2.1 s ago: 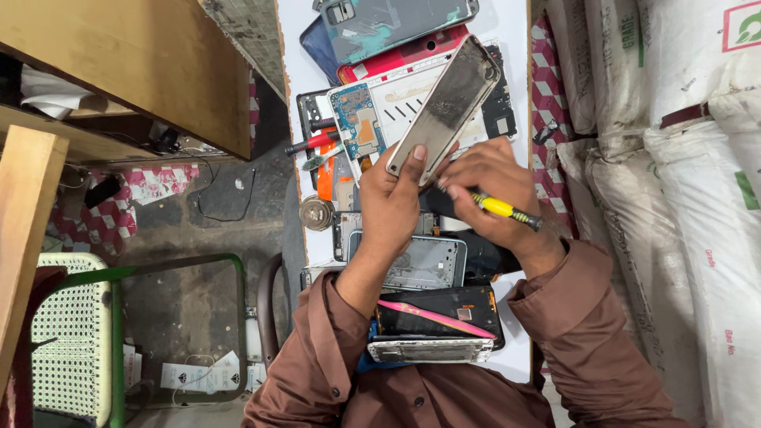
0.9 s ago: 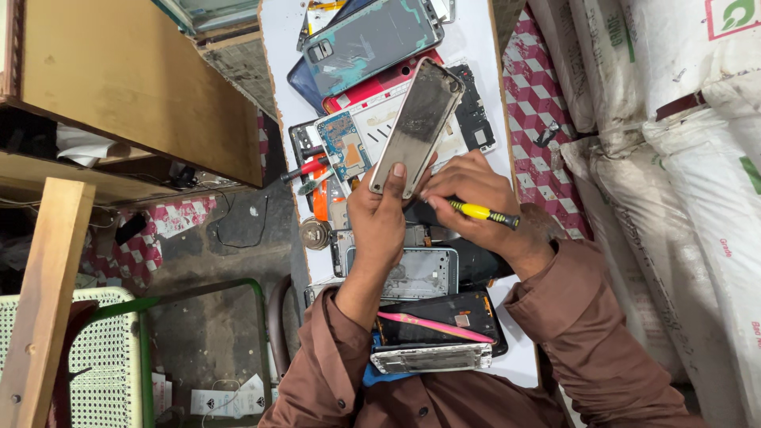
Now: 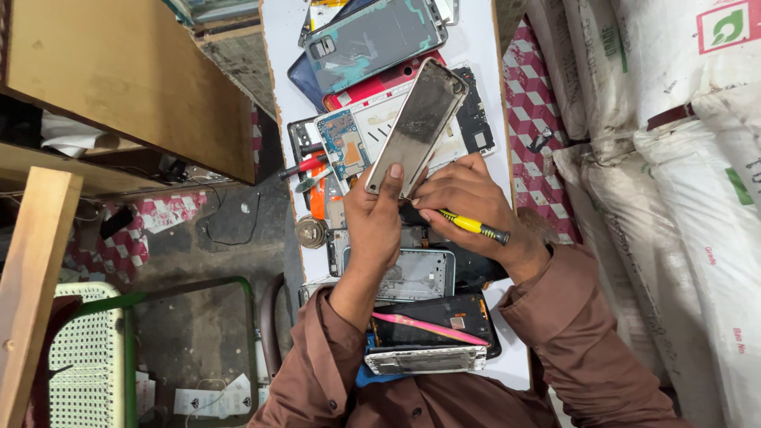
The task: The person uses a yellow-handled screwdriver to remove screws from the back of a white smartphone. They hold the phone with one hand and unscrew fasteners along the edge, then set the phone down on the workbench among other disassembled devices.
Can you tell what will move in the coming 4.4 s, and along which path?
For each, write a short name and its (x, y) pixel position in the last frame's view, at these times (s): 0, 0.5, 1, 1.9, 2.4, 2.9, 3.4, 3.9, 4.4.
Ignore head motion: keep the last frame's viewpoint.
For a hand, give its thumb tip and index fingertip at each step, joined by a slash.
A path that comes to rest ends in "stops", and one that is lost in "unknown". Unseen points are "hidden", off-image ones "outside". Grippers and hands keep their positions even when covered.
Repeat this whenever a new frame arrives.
yellow-handled screwdriver: (463, 222) (468, 215) (460, 219) (465, 213) (468, 209) (465, 213) (464, 209) (501, 191) (593, 131)
left hand: (395, 169)/(406, 161) (396, 173)/(410, 160) (398, 171)/(411, 162) (395, 170)/(408, 157) (395, 169)/(405, 158) (395, 168)/(405, 158) (395, 167)/(406, 156) (395, 166)/(406, 151) (386, 161)/(395, 147)
right hand: (423, 214)/(424, 205) (430, 202)/(431, 198) (423, 212)/(422, 204) (427, 202)/(427, 199) (429, 197)/(429, 192) (425, 203)/(425, 198) (426, 197)/(427, 189) (464, 174)/(459, 166) (613, 121)/(580, 113)

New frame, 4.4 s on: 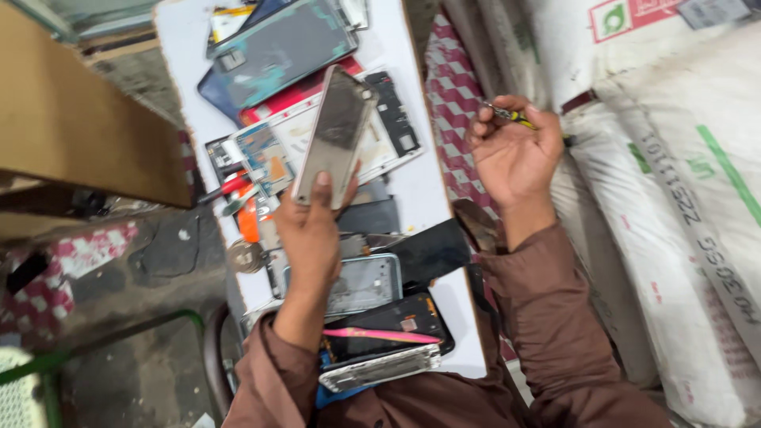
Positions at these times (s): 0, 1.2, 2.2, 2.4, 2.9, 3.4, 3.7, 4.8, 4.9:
white-edged smartphone body: (335, 137) (338, 136) (342, 135) (345, 132) (348, 134) (346, 133) (348, 133) (357, 135) (356, 135)
yellow-handled screwdriver: (518, 118) (521, 127) (414, 213) (407, 212) (408, 210) (407, 212) (408, 210) stops
left hand: (322, 172)/(331, 155) (327, 172)/(337, 154) (333, 177)/(347, 167) (332, 177)/(347, 168) (335, 177)/(348, 171) (338, 178)/(349, 168) (339, 179)/(349, 170) (350, 181)/(347, 163) (347, 180)/(346, 162)
right hand: (535, 106)/(504, 101) (508, 97)/(475, 114) (380, 211)/(370, 191) (374, 216)/(365, 201) (374, 210)/(368, 199) (373, 209)/(367, 196) (375, 211)/(369, 199) (375, 212)/(376, 205) (377, 205)/(378, 196)

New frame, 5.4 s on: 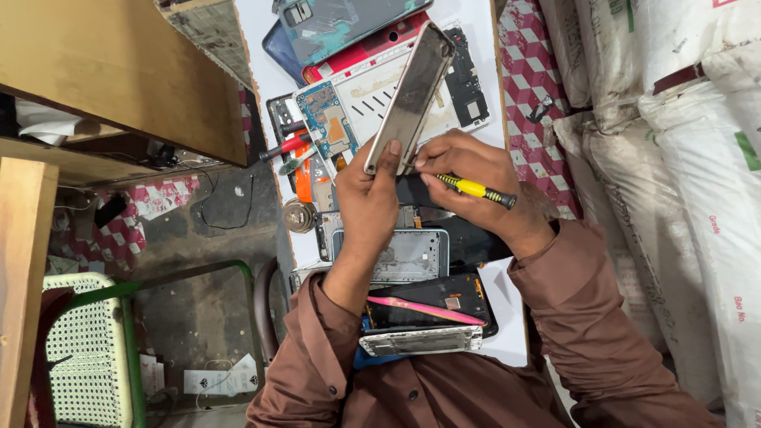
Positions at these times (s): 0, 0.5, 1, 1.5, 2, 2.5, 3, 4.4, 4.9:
right hand: (426, 180)/(428, 170) (427, 184)/(430, 176) (427, 183)/(430, 175) (427, 175)/(429, 167) (427, 176)/(429, 169) (423, 167)/(430, 163) (425, 170)/(428, 164) (426, 172)/(430, 166) (429, 159)/(430, 154)

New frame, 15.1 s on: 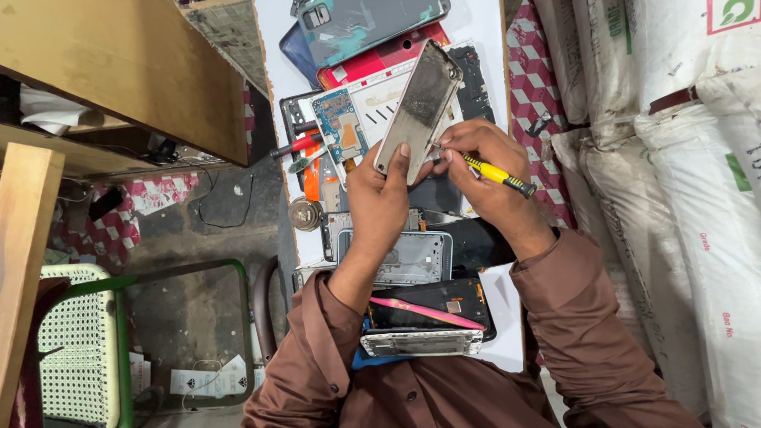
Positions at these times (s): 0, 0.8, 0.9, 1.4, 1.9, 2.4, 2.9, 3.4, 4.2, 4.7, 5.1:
white-edged smartphone body: (419, 112) (418, 112) (420, 113) (417, 112) (416, 113) (420, 110) (418, 109) (420, 110) (447, 104) (451, 118) (439, 117)
yellow-handled screwdriver: (485, 169) (487, 168) (490, 171) (485, 168) (547, 139) (672, 127) (677, 117) (643, 108) (693, 143) (523, 202) (508, 187)
left hand: (404, 147)/(412, 136) (406, 147)/(415, 139) (405, 147)/(414, 138) (403, 148)/(412, 134) (402, 147)/(412, 136) (404, 143)/(414, 135) (405, 136)/(411, 131) (413, 122)/(417, 119) (429, 131)/(441, 128) (427, 144)/(438, 132) (421, 139)/(425, 128)
right hand: (447, 152)/(448, 148) (449, 152)/(452, 149) (448, 155)/(446, 153) (442, 145)/(443, 143) (510, 122)/(508, 105) (678, 96)/(661, 89) (659, 89)/(623, 94) (610, 88)/(582, 90) (689, 98)/(639, 107) (467, 190)/(465, 171) (473, 171)/(459, 155)

